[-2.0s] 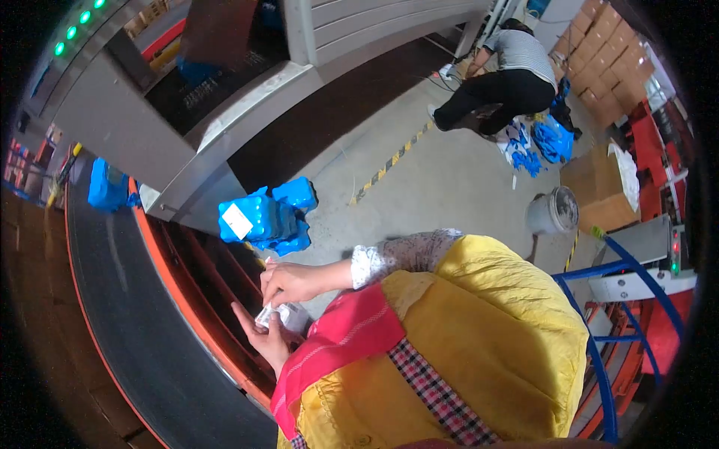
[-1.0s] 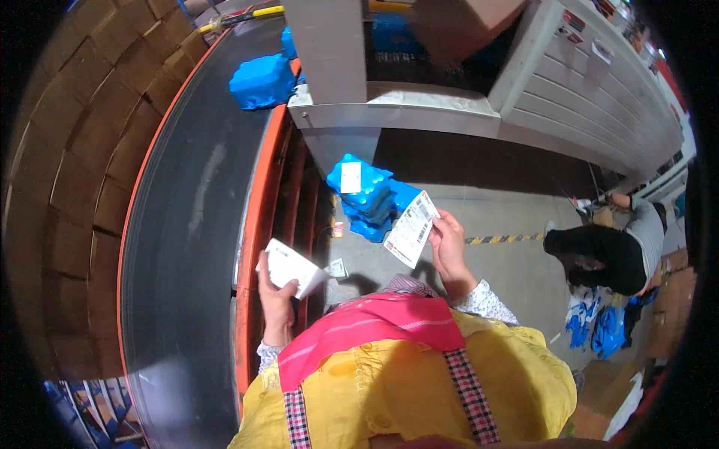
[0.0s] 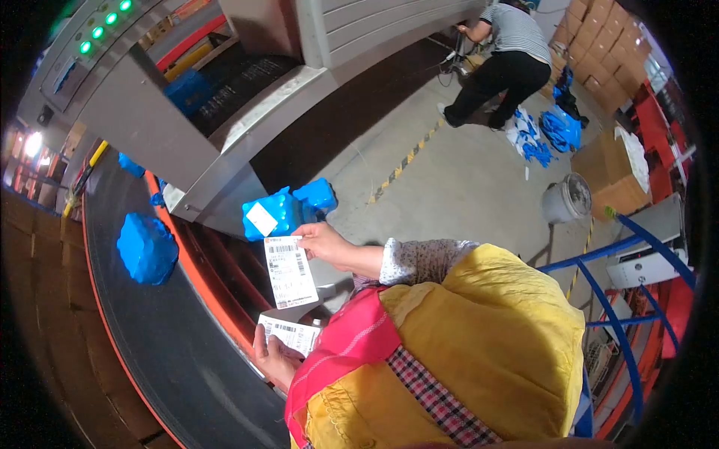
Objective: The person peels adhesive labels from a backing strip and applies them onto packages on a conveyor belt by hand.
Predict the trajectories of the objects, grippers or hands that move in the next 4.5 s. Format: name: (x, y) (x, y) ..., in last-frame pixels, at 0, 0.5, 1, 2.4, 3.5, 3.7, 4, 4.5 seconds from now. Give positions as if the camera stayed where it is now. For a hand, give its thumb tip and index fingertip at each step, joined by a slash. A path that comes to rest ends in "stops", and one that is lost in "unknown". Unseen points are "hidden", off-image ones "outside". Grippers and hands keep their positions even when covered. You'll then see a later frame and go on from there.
white label backing strip: (289, 336) (287, 334) (275, 373) (300, 322) (278, 335) (281, 340) (265, 334) (263, 326)
white shipping label: (290, 271) (260, 291) (133, 303) (209, 401) (209, 401) (209, 401) hidden hidden
white shipping label: hidden hidden hidden hidden (268, 265) (272, 275) (282, 263) (285, 278)
left hand: (270, 335)/(261, 324) (280, 335)/(276, 324) (277, 377)/(272, 367) (294, 319)/(266, 305) (272, 342)/(261, 334) (278, 345)/(262, 337) (254, 342)/(239, 333) (257, 334)/(246, 321)
right hand: (297, 243)/(289, 243) (275, 259)/(270, 254) (143, 286)/(140, 281) (293, 316)/(285, 313) (281, 238)/(274, 229) (283, 245)/(275, 237) (293, 240)/(285, 231) (299, 253)/(292, 243)

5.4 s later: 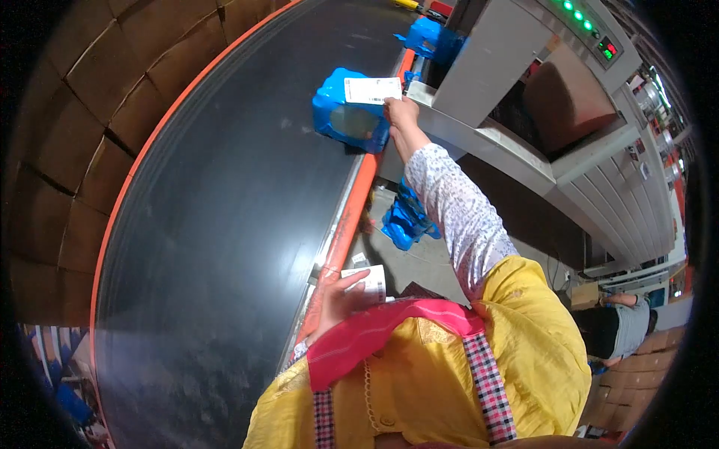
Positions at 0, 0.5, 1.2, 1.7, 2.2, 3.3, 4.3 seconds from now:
white label backing strip: (365, 284) (360, 279) (391, 282) (479, 286) (442, 232) (383, 244) (393, 249)
white shipping label: (372, 90) (337, 103) (318, 179) (318, 179) hidden hidden hidden
white shipping label: hidden hidden hidden hidden (576, 253) (437, 193) (413, 144)
blue shrink-wrapped package: (352, 112) (333, 131) (341, 203) (424, 287) hidden hidden hidden
left hand: (365, 294)/(369, 276) (357, 283)/(364, 272) (380, 279)/(377, 260) (476, 278)/(478, 271) (423, 229)/(419, 223) (375, 241)/(371, 215) (392, 251)/(397, 236)
right hand: (385, 100)/(386, 95) (352, 102)/(363, 87) (353, 221)/(353, 195) (491, 281)/(488, 274) (557, 247)/(554, 241) (445, 195)/(448, 184) (419, 143)/(422, 131)

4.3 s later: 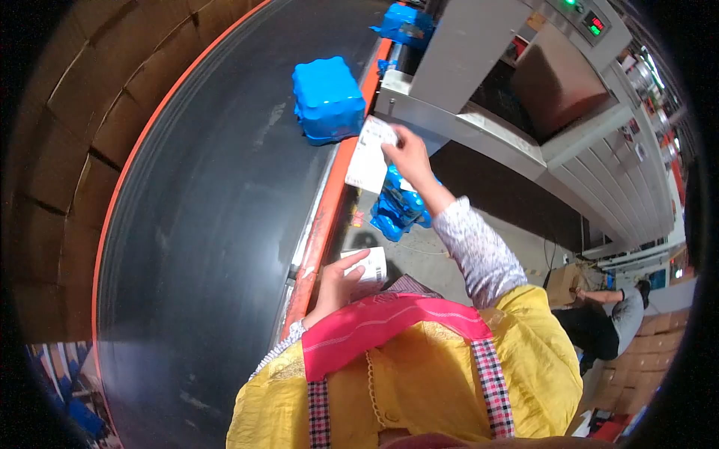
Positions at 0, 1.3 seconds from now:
white label backing strip: (366, 268) (383, 256)
white shipping label: (372, 154) (284, 170)
left hand: (365, 272)/(370, 253) (384, 265)/(368, 230)
right hand: (385, 146)/(388, 131) (390, 259)/(377, 242)

